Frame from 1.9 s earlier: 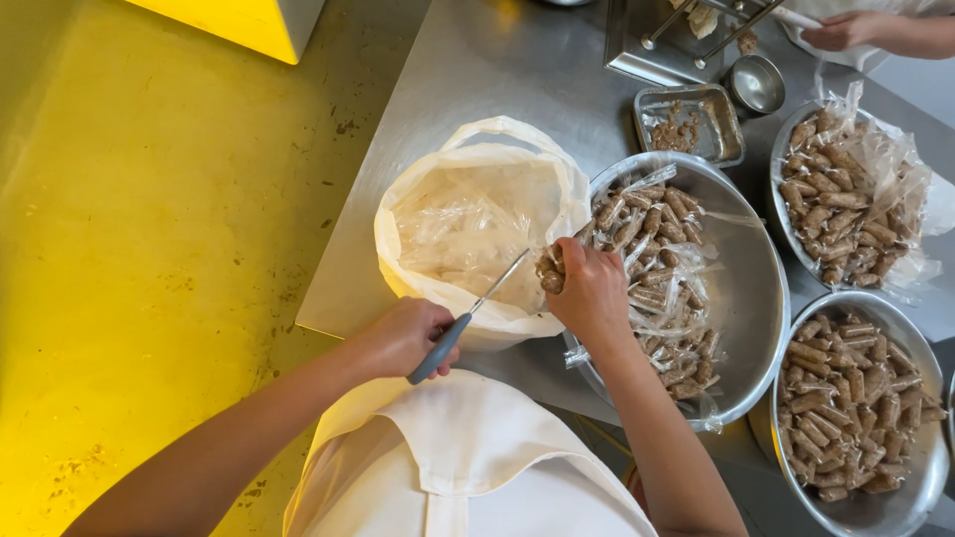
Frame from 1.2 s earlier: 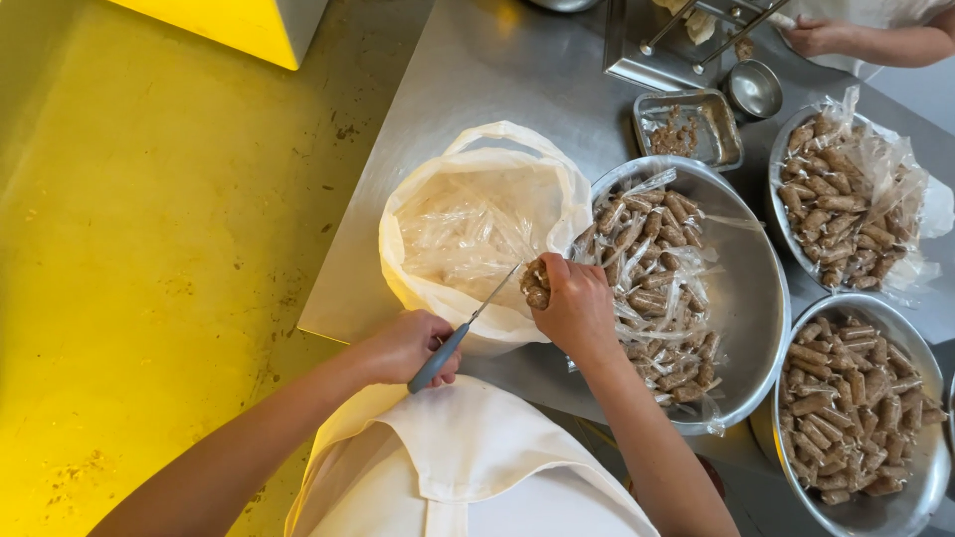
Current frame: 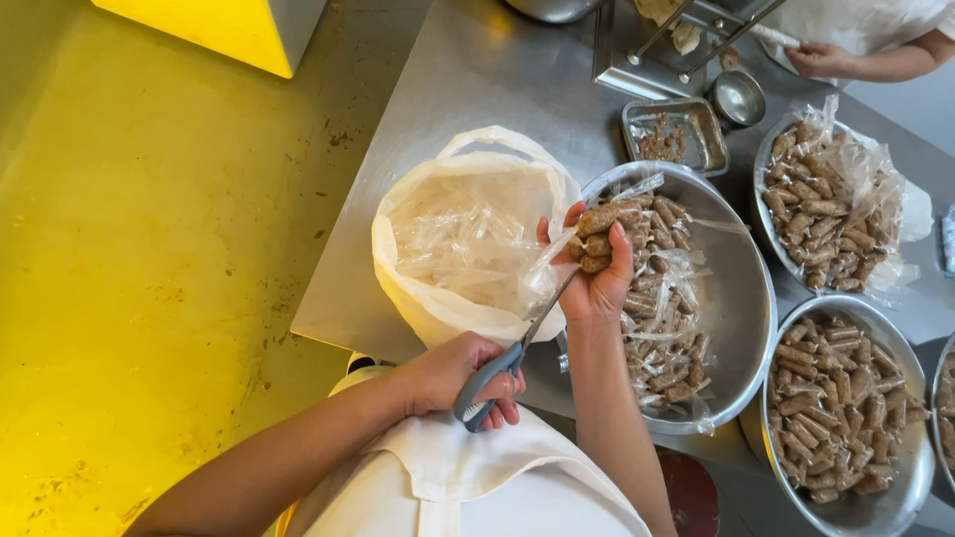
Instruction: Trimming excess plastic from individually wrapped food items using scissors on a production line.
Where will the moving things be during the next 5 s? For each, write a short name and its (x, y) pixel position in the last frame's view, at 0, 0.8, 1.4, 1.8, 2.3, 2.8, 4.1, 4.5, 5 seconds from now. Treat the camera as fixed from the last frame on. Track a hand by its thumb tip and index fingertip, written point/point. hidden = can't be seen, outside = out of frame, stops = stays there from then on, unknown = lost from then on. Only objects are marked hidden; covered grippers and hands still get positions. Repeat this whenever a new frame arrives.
grey-handled scissors: (516, 352) (502, 345) (503, 334) (497, 319) (491, 318) (490, 313) hidden (554, 333) (556, 338)
bunch of plastic-wrapped sausages: (595, 239) (587, 249) (573, 250) (567, 249) (562, 253) (565, 254) hidden hidden hidden
left hand: (523, 391)/(520, 392) (514, 381)/(511, 384) (511, 365)/(511, 373) (510, 343)/(513, 357) (502, 347)/(506, 357) (499, 338)/(504, 352) unknown
right hand: (614, 223)/(605, 219) (609, 232)/(598, 232) (587, 232)/(577, 233) (577, 231)/(571, 232) (569, 234)/(570, 238) (572, 239)/(571, 242) (703, 414)/(731, 398) (688, 391)/(719, 384) (628, 319)/(631, 295)

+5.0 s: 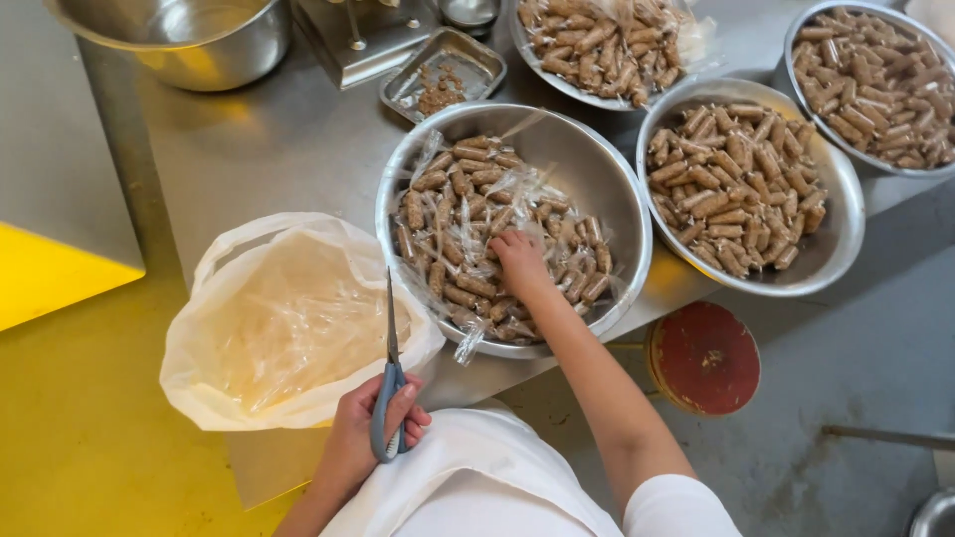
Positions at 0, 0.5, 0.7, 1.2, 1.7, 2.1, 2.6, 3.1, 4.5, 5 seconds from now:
grey-handled scissors: (392, 368) (345, 378) (342, 371) (379, 337) (378, 327) (389, 321) (385, 322) (379, 357) (323, 424) (320, 427)
bunch of plastic-wrapped sausages: hidden hidden hidden hidden (573, 153) (552, 205) (460, 211) (468, 206) (339, 321) (347, 314)
left hand: (412, 387)/(422, 391) (366, 389)/(377, 392) (365, 377)/(377, 378) (402, 346)/(408, 347) (401, 337)/(408, 340) (411, 328)/(417, 331) (408, 332)/(410, 331) (403, 373)/(388, 384) (336, 455)/(331, 456) (335, 463)/(331, 465)
right hand: (507, 265)/(492, 246) (512, 236)/(488, 224) (502, 247)/(494, 236) (494, 184)/(483, 172) (573, 167)/(581, 153) (557, 215)/(557, 196) (477, 216)/(463, 202) (450, 234)/(454, 208) (345, 350)/(331, 315) (354, 342)/(341, 309)

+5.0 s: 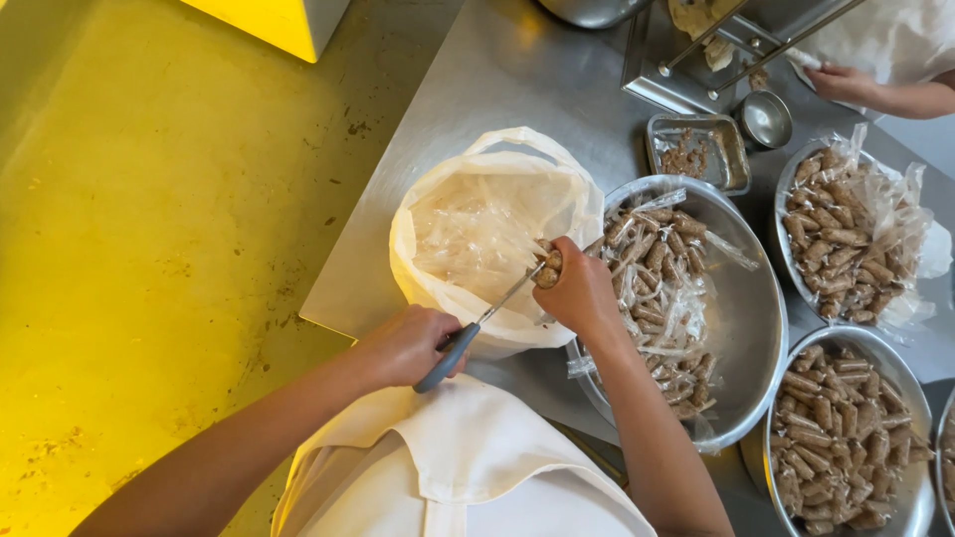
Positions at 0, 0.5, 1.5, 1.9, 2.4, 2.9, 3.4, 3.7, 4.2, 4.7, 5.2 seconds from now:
grey-handled scissors: (472, 330) (464, 330) (463, 335) (464, 325) (528, 369) (529, 342) (526, 343) (527, 341) (523, 343) (516, 345) (517, 338)
bunch of plastic-wrapped sausages: (549, 265) (547, 265) (557, 288) (552, 285) (622, 235) (608, 243) (603, 247) (602, 251) (599, 260) (594, 264) (583, 270)
left hand: (464, 367)/(453, 363) (456, 369)/(447, 369) (454, 369)/(439, 364) (454, 360)/(447, 357) (534, 401)/(528, 417) (541, 371)/(537, 386) (537, 367)/(532, 385) (540, 371)/(537, 386) (535, 372)/(531, 390) (526, 376)/(524, 388) (524, 374)/(520, 380)
right hand: (537, 290)/(545, 256) (543, 289)/(546, 254) (578, 288)/(570, 283) (575, 289)/(568, 281) (628, 221)/(629, 211) (611, 228)/(616, 223) (611, 230)/(608, 231) (609, 235)/(606, 230) (612, 246)/(607, 236) (610, 250)/(606, 233) (592, 257)/(593, 241)

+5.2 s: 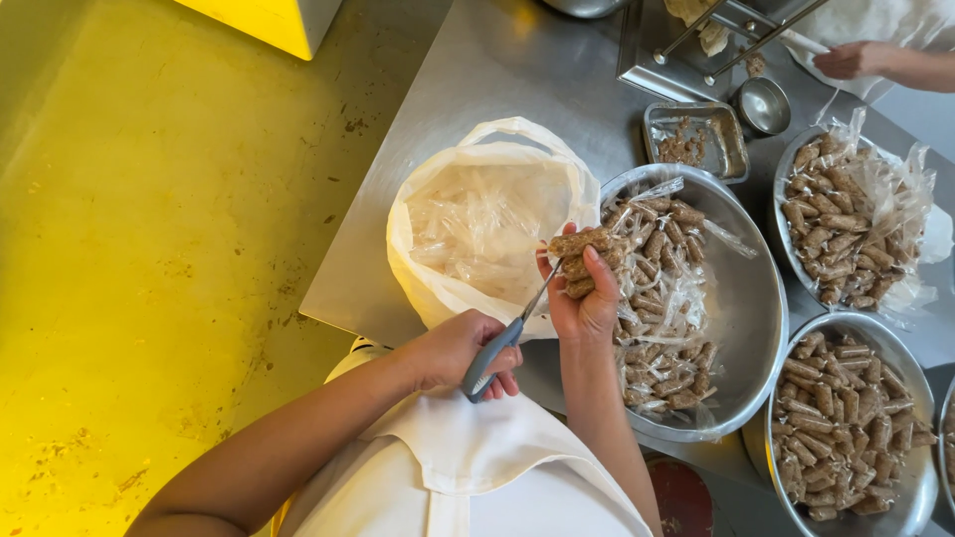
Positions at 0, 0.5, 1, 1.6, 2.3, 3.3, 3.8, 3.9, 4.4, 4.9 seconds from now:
grey-handled scissors: (513, 328) (509, 319) (504, 338) (482, 308) (484, 309) (551, 308) (553, 304) (553, 303) (555, 298) (561, 291)
bunch of plastic-wrapped sausages: (579, 260) (589, 253) (596, 228) (564, 217) (610, 246) hidden hidden hidden hidden hidden
left hand: (522, 363)/(517, 370) (518, 353)/(518, 365) (509, 374)/(505, 380) (488, 340)/(486, 348) (485, 330)/(481, 348) (558, 333)/(554, 343) unknown
right hand: (588, 246)/(589, 230) (606, 239)/(603, 235) (601, 214)/(607, 210) (561, 204)/(584, 203) (594, 233)/(615, 238) (704, 305)/(701, 299) (676, 221)/(684, 204) (673, 232)/(684, 223) (654, 270)/(671, 258) (696, 241)/(699, 216)

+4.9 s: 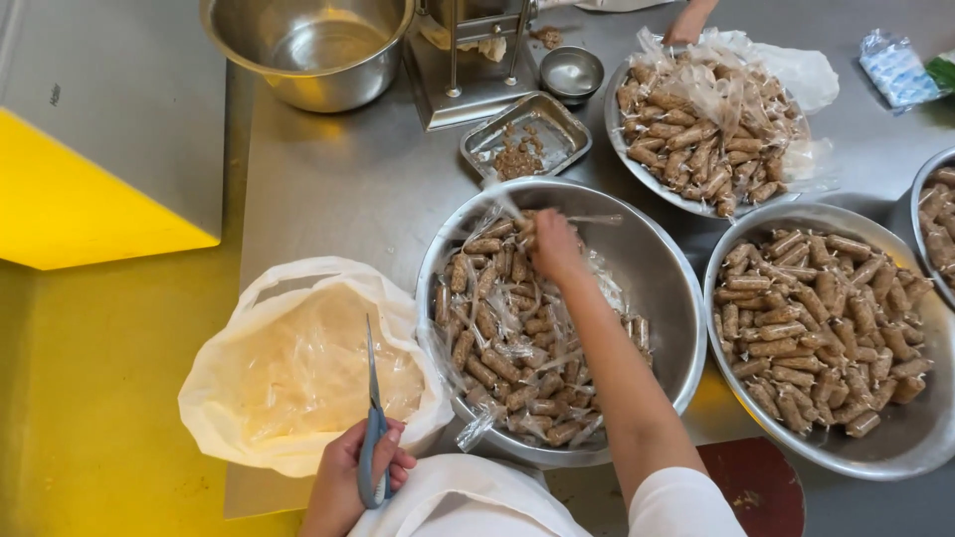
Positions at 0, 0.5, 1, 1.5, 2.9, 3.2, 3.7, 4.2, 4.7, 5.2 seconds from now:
grey-handled scissors: (376, 413) (388, 397) (370, 436) (342, 497) (325, 481) (319, 479) (314, 476) (316, 483) (255, 527) (323, 507)
bunch of plastic-wrapped sausages: (528, 233) (561, 225) (547, 280) (414, 347) (375, 363) (383, 365) (383, 373) (382, 384) (371, 337) (384, 341)
left hand: (396, 428)/(403, 433) (409, 414)/(416, 420) (396, 466)/(392, 442) outside/(326, 534) (333, 526)/(329, 509) (322, 522)/(334, 514) (316, 521)/(324, 506) (318, 525)/(311, 520) outside outside
right hand: (545, 254)/(534, 230) (547, 241)/(555, 235) (517, 288)/(526, 274) (393, 391)/(401, 337) (384, 387)/(373, 349) (397, 380)/(382, 355) (399, 378)/(376, 359) (402, 388)/(376, 370) (361, 339)/(361, 319) (374, 329)/(382, 309)

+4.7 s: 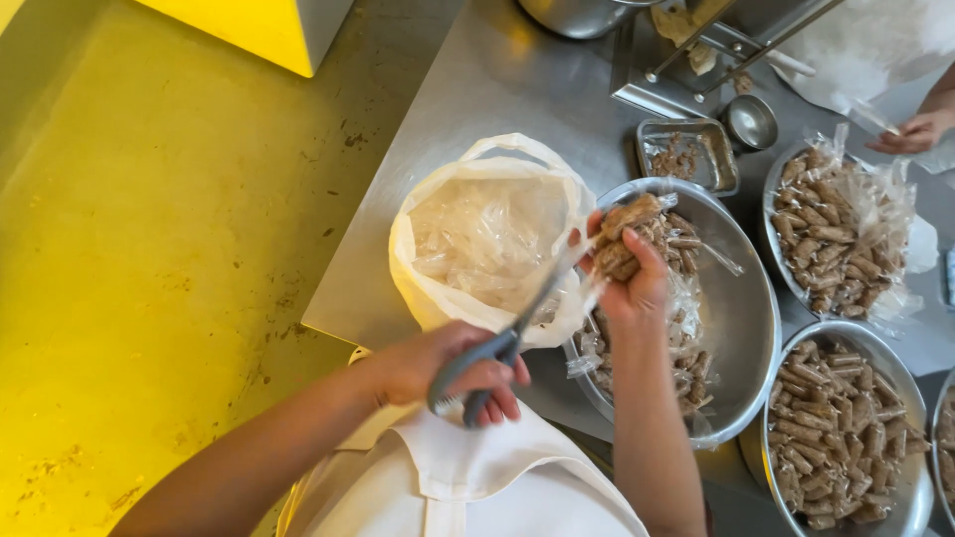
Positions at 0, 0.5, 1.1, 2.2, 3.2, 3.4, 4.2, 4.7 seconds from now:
grey-handled scissors: (510, 337) (534, 353) (549, 360) (534, 347) (532, 351) (528, 344) (512, 335) (509, 328)
bunch of plastic-wrapped sausages: (622, 239) (613, 249) (632, 257) (612, 259) (605, 232) (601, 236) (594, 257) (585, 264)
left hand: (514, 375)/(514, 383) (538, 387)/(534, 404) (547, 388)/(550, 415) (539, 369)/(538, 392) (538, 385)/(534, 402) (537, 378)/(533, 394) (518, 373)/(515, 376) (518, 359)/(515, 371)
right hand: (617, 236)/(617, 220) (623, 234)/(620, 222) (655, 291)/(651, 206) (636, 292)/(637, 207) (627, 250)/(628, 192) (622, 251)/(624, 193) (618, 268)/(608, 212) (607, 272)/(597, 224)

